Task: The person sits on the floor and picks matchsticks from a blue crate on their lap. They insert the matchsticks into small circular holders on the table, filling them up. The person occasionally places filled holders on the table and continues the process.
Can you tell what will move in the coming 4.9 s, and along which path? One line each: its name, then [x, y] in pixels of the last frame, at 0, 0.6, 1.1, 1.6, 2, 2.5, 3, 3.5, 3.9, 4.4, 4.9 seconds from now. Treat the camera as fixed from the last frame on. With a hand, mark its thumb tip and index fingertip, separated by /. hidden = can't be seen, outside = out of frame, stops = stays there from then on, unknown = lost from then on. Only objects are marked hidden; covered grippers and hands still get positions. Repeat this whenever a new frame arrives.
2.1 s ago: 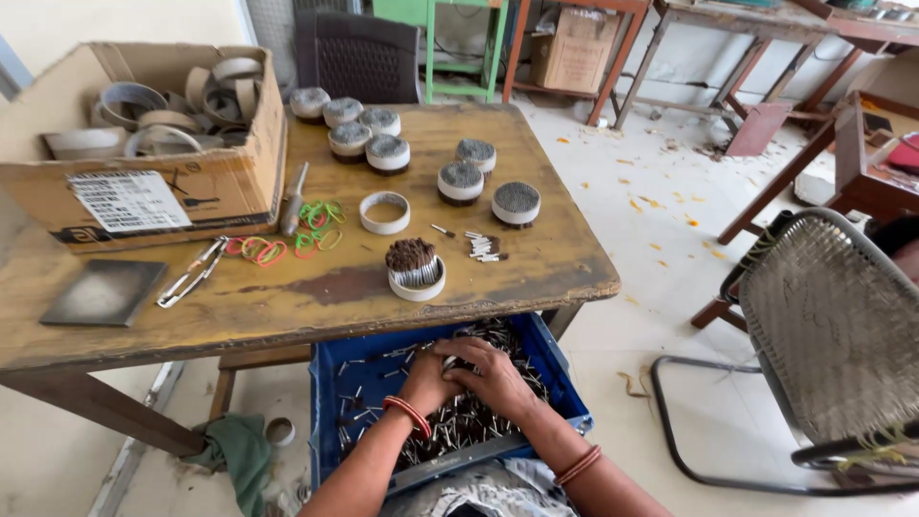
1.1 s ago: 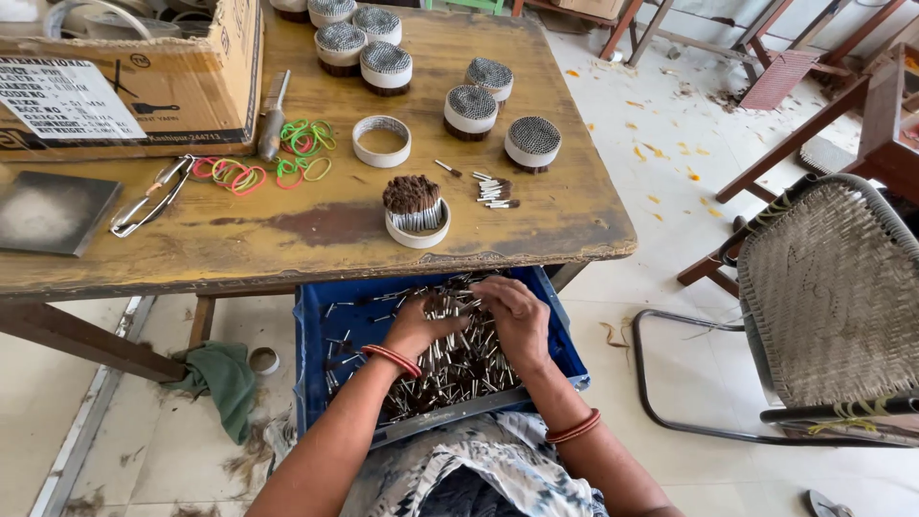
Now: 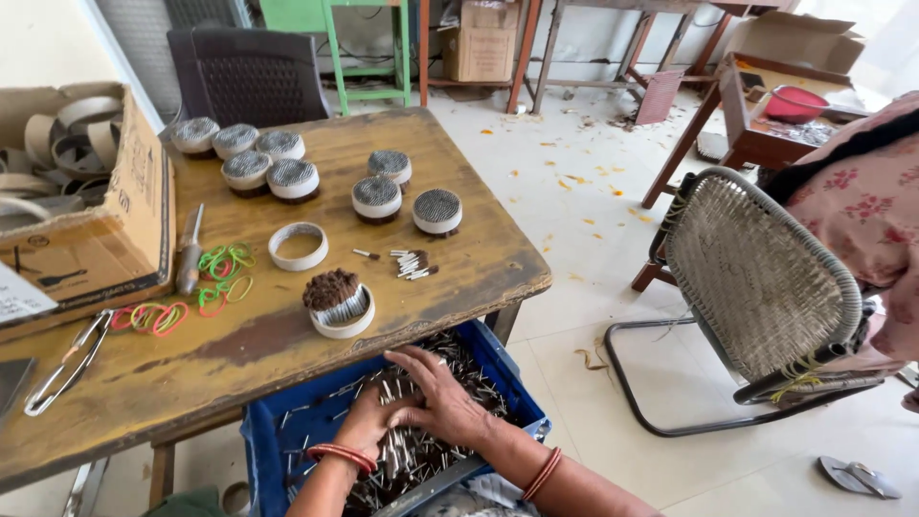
bundle of small brown-tipped metal sticks: [393, 391] [382, 399] [384, 401] [375, 402] [372, 392] [369, 387] [363, 387] [377, 389] [371, 392] [364, 382] [365, 392]
left hand: [410, 396]/[411, 384] [387, 381]/[394, 384] [402, 411]/[401, 393] [395, 408]/[400, 396] [369, 370]/[373, 368] [389, 380]/[390, 375] [383, 377]/[391, 372] [398, 392]/[393, 384] [395, 386]/[401, 376] [388, 387]/[383, 380] [380, 376]/[382, 367]
right hand: [392, 418]/[387, 365] [406, 390]/[393, 381] [390, 427]/[378, 385] [383, 440]/[367, 384] [386, 441]/[362, 424] [384, 413]/[378, 391] [402, 382]/[392, 372] [389, 407]/[377, 397] [375, 431]/[367, 377] [397, 394]/[384, 383] [381, 434]/[359, 377]

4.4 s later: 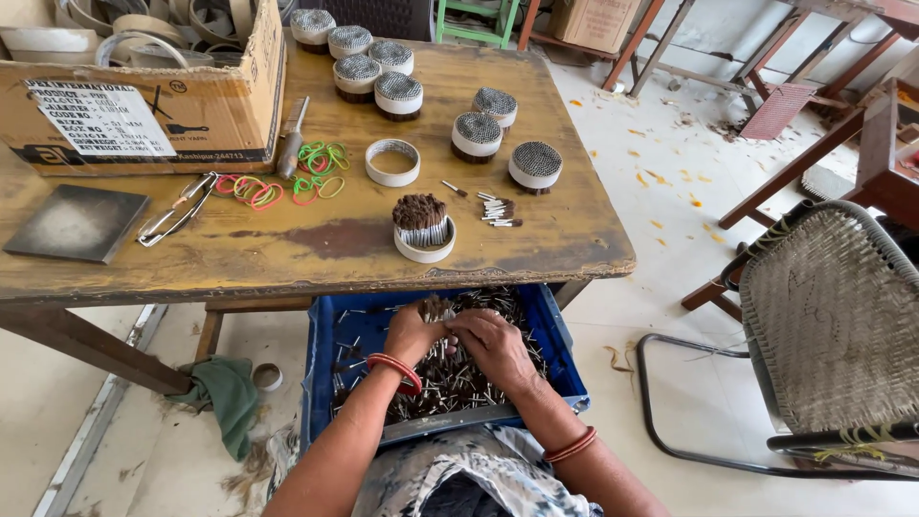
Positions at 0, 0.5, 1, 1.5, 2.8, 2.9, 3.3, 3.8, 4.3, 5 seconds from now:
bundle of small brown-tipped metal sticks: [434, 312] [433, 321] [442, 327] [447, 324] [443, 324] [441, 322] [449, 326] [446, 318] [443, 315] [443, 334]
left hand: [452, 324]/[448, 316] [446, 312]/[449, 304] [444, 299]/[458, 304] [456, 332]/[455, 311] [458, 318]/[459, 311] [455, 310]/[457, 310] [462, 341]/[463, 323] [460, 316]/[464, 310] [465, 334]/[459, 314] [467, 358]/[476, 341]
right hand: [463, 333]/[455, 319] [443, 364]/[438, 305] [456, 338]/[452, 322] [450, 354]/[451, 305] [466, 326]/[467, 312] [462, 332]/[465, 317] [445, 356]/[447, 306] [474, 325]/[471, 311] [468, 322]/[467, 303] [446, 370]/[442, 309]

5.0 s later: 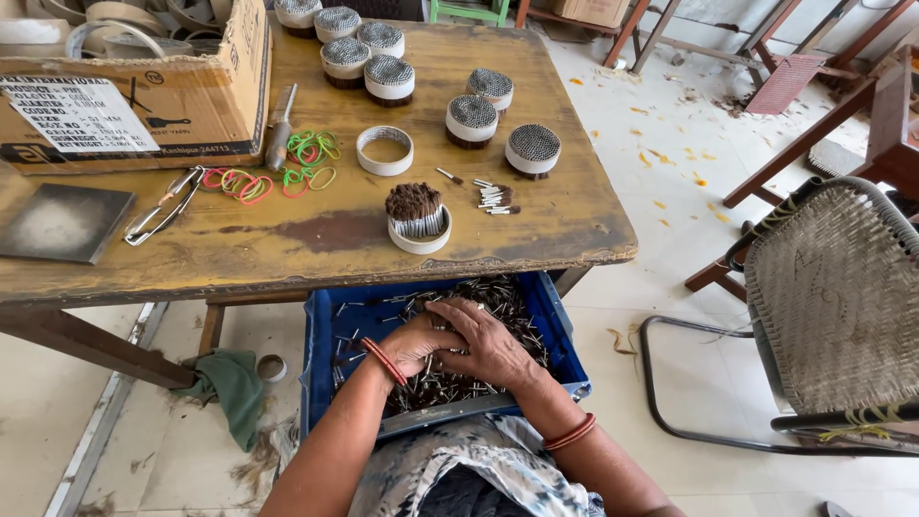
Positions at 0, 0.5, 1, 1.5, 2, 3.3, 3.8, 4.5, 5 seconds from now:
left hand: [463, 347]/[472, 329] [455, 328]/[451, 301] [459, 330]/[463, 323] [452, 300]/[454, 296] [462, 332]/[462, 319] [466, 322]/[468, 314] [462, 344]/[470, 329] [461, 314]/[466, 306] [448, 298]/[449, 287]
right hand: [441, 360]/[434, 298] [445, 330]/[440, 300] [453, 333]/[443, 317] [465, 326]/[458, 311] [458, 333]/[450, 315] [490, 300]/[483, 302] [442, 361]/[434, 297] [473, 305]/[470, 304] [471, 312]/[471, 299]

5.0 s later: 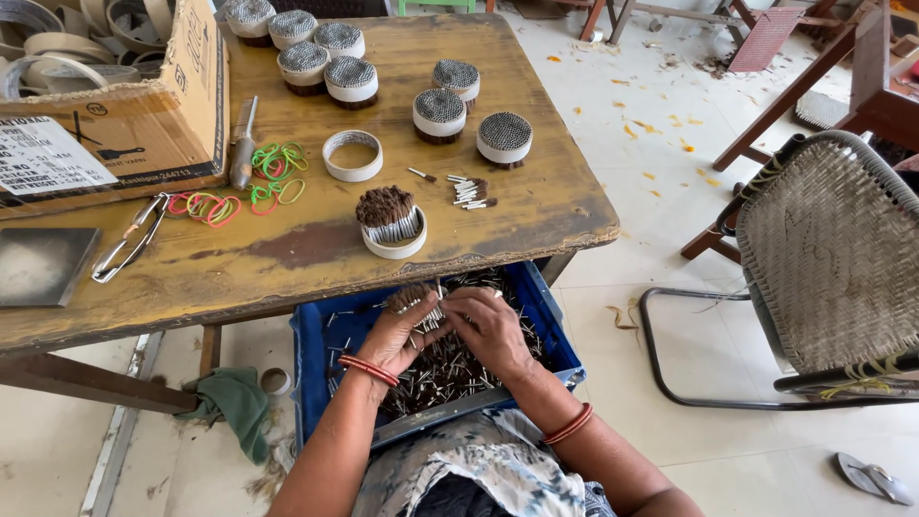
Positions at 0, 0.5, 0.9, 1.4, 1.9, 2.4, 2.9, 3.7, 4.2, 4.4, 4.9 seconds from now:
bundle of small brown-tipped metal sticks: [421, 309] [429, 333] [430, 322] [416, 309] [426, 333] [428, 327] [442, 311] [431, 310] [426, 310] [429, 308] [446, 319]
left hand: [430, 299]/[431, 287] [452, 334]/[461, 317] [447, 316]/[451, 298] [428, 299]/[429, 291] [456, 343]/[465, 322] [456, 338]/[463, 318] [452, 326]/[438, 288] [448, 311]/[451, 296] [442, 303]/[442, 297] [452, 315]/[448, 292] [455, 334]/[440, 274]
right hand: [453, 311]/[451, 298] [421, 369]/[413, 294] [427, 354]/[415, 294] [438, 323]/[439, 314] [425, 367]/[415, 302] [426, 365]/[416, 300] [433, 336]/[434, 286] [468, 300]/[469, 291] [453, 322]/[450, 309] [447, 322]/[447, 300] [448, 310]/[444, 303]

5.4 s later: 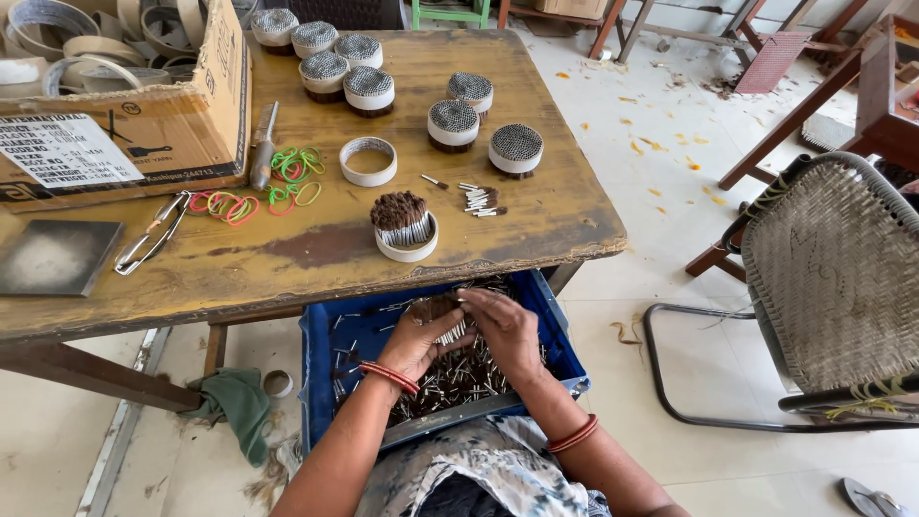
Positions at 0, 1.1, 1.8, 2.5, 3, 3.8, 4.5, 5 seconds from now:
bundle of small brown-tipped metal sticks: [442, 317] [445, 321] [446, 325] [442, 332] [436, 318] [447, 227] [421, 221] [400, 227]
left hand: [458, 315]/[462, 304] [458, 333]/[453, 304] [456, 330]/[456, 321] [466, 356]/[472, 336] [452, 327]/[440, 305] [437, 302]/[430, 294] [361, 243]/[293, 170] [407, 262]/[345, 162]
right hand: [473, 306]/[467, 289] [455, 339]/[449, 324] [453, 353]/[447, 337] [442, 373]/[430, 313] [443, 352]/[456, 303] [439, 194]/[440, 214] [397, 202]/[417, 204] [393, 241]/[395, 233]

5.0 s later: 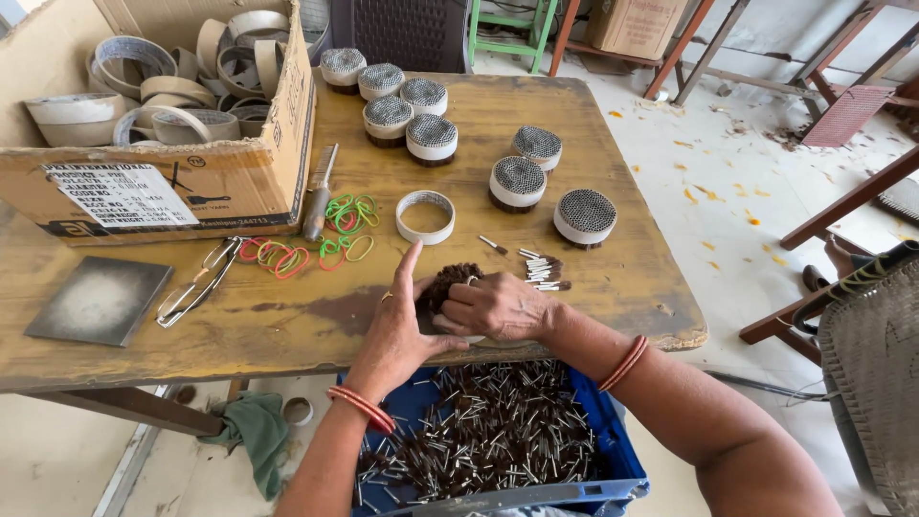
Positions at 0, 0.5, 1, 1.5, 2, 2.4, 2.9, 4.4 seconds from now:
handful of small brown-tipped metal sticks: hidden hidden hidden hidden hidden [475, 425] [501, 410] [501, 420]
left hand: [466, 346]/[411, 236] [462, 355]/[410, 260] [412, 458]/[390, 436] [470, 383]/[432, 357] [481, 428]/[470, 387] [471, 442]/[461, 418] [503, 378]/[501, 375] [490, 372]/[506, 382]
right hand: [451, 320]/[454, 311] [452, 324]/[452, 228] outside [540, 484]/[554, 495] [476, 416]/[474, 384] [492, 469]/[478, 392] [498, 416]/[506, 384] [531, 410]/[521, 394]

